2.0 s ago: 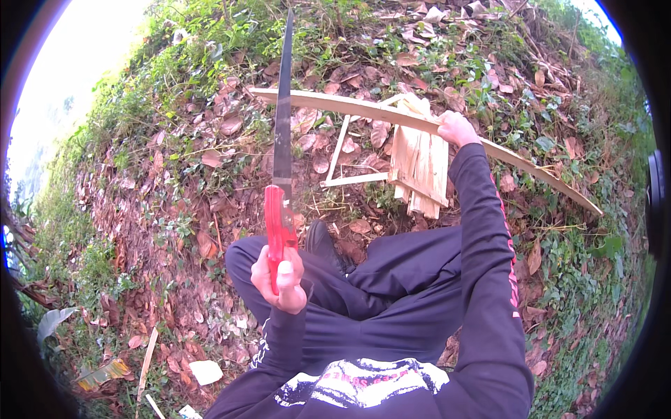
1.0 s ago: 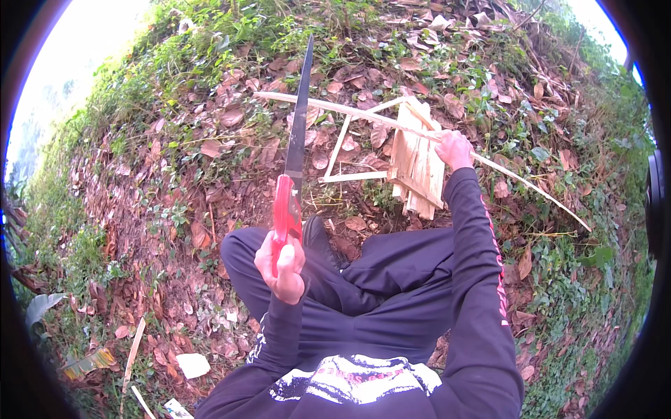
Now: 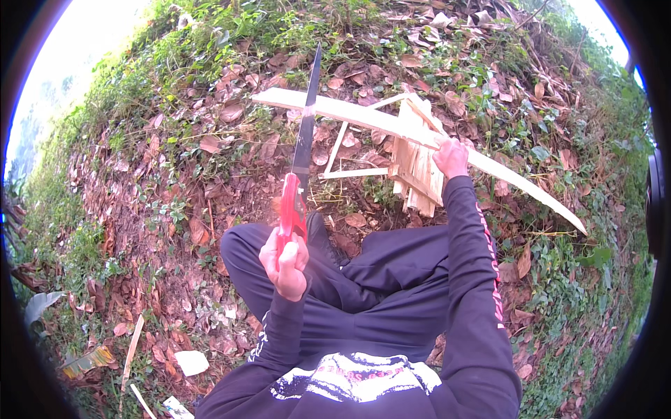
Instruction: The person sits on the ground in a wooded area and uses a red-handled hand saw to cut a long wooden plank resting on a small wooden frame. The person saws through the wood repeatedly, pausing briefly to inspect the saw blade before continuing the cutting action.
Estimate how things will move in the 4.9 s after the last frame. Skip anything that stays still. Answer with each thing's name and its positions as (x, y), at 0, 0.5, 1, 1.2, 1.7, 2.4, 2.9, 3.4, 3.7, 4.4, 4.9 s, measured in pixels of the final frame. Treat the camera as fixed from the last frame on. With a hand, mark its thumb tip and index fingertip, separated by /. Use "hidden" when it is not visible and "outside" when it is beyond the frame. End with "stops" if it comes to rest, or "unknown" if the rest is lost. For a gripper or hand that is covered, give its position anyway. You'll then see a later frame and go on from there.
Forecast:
red-handled hand saw: (301, 162) (345, 163) (365, 162) (370, 161) (368, 169) (371, 152) (374, 150) (373, 158) (369, 163) (371, 158) (373, 165)
long pale wooden plank: (425, 136) (421, 144) (422, 150) (426, 150) (415, 152) stops
left hand: (290, 242)/(296, 246) (340, 223)/(344, 230) (352, 221)/(355, 229) (354, 220)/(358, 227) (358, 227)/(359, 231) (364, 207)/(365, 211) (367, 204)/(369, 208) (365, 209)/(364, 214) (359, 219)/(360, 222) (362, 212)/(362, 216) (364, 215)/(364, 221)
right hand: (435, 151)/(436, 144) (433, 166)/(427, 149) (423, 170)/(424, 145) (421, 162)/(425, 147) (426, 127)/(431, 138) stops

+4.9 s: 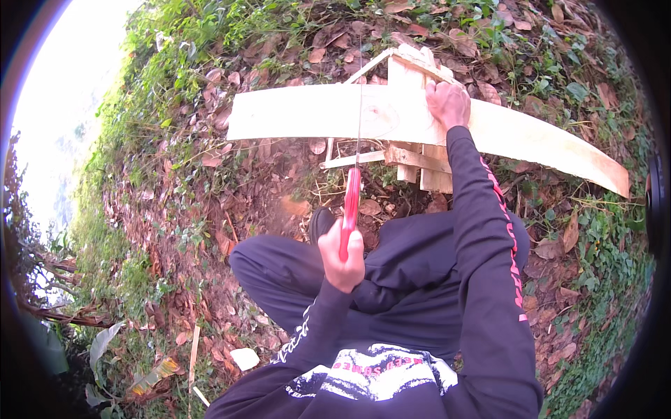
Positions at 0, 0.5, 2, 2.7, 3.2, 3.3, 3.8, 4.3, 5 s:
red-handled hand saw: (358, 158) (355, 173) (357, 177) (362, 123) (350, 114) (363, 117) (358, 113) (352, 103) (344, 137)
left hand: (354, 225)/(358, 229) (349, 239)/(357, 246) (334, 235)/(341, 259) (350, 164)/(357, 181) (344, 165)/(344, 169) (354, 172)/(354, 177) (365, 164)/(364, 168) (356, 157)/(359, 149) (336, 200)/(344, 209)

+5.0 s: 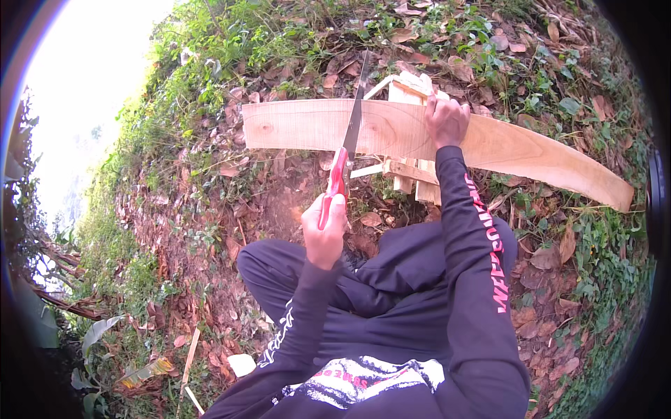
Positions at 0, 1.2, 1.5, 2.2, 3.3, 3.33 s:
red-handled hand saw: (349, 145) (328, 166) (330, 120) (328, 166) (333, 153) (333, 157)
long pale wooden plank: (433, 133) (420, 142) stops
left hand: (340, 196)/(346, 205) (312, 214)/(318, 226) (332, 151)/(332, 164) (322, 215)/(322, 224) (322, 193)/(323, 199) (318, 203)/(320, 209)
right hand: (431, 95)/(436, 109) (425, 105)/(436, 118) (420, 103)/(431, 117) (428, 103)/(437, 118) (426, 105)/(430, 121) (426, 106)/(430, 122)

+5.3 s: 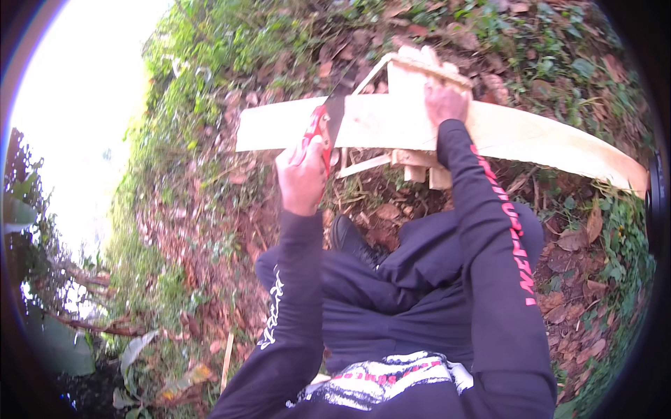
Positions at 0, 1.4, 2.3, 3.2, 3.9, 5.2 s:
red-handled hand saw: (330, 114) (341, 102) (337, 159) (341, 162) (360, 164) (350, 158)
long pale wooden plank: (430, 123) (428, 116) (435, 117) (434, 127) (314, 162) (314, 162)
left hand: (320, 142)/(324, 155) (334, 137)/(333, 145) (320, 212)/(322, 223) (357, 218)/(349, 223) (381, 229)/(372, 224) (376, 237)/(367, 232)
right hand: (424, 80)/(434, 88) (432, 71)/(438, 86) (436, 74)/(444, 93) (442, 88)/(453, 99) (385, 178)/(386, 178) (363, 144)/(374, 154)

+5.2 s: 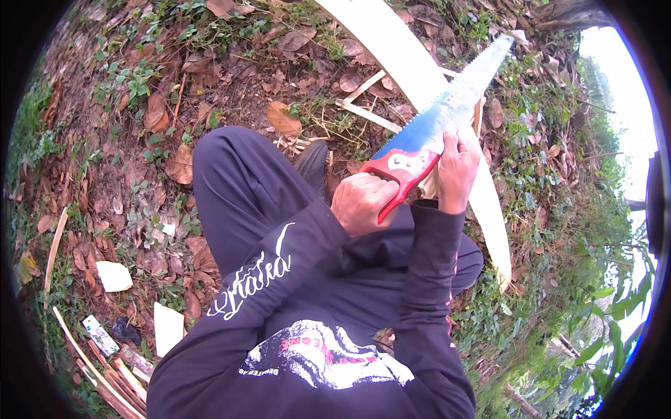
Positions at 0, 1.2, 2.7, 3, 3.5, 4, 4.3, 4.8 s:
red-handled hand saw: (432, 124) (458, 193) (455, 187) (449, 187) (448, 182) (448, 189) stops
left hand: (392, 203)/(391, 195) (366, 223)/(387, 205) (348, 167)/(350, 170) (345, 166)/(344, 171) (341, 166)/(340, 170) (344, 168)/(344, 168) (343, 168)/(344, 168) (344, 169)/(339, 172)
right hand: (451, 126)/(443, 137) (489, 214)/(475, 201) (396, 218)/(409, 203) (397, 213)/(406, 203) (396, 210)/(408, 196) (379, 208)/(389, 198) stops

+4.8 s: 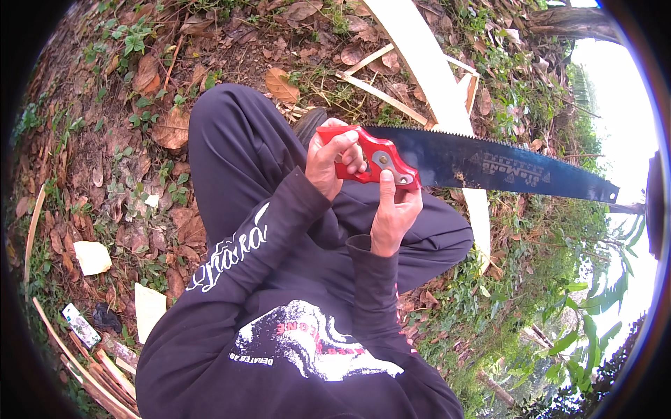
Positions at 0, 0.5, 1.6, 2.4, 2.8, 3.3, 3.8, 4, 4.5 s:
right hand: (387, 172)/(391, 164) (387, 170)/(394, 162) (391, 176)/(399, 164) (457, 176)/(462, 166) (459, 176)/(463, 166) (416, 180)/(419, 164) (391, 178)/(396, 166) (391, 176)/(396, 164) (386, 173)/(395, 161)

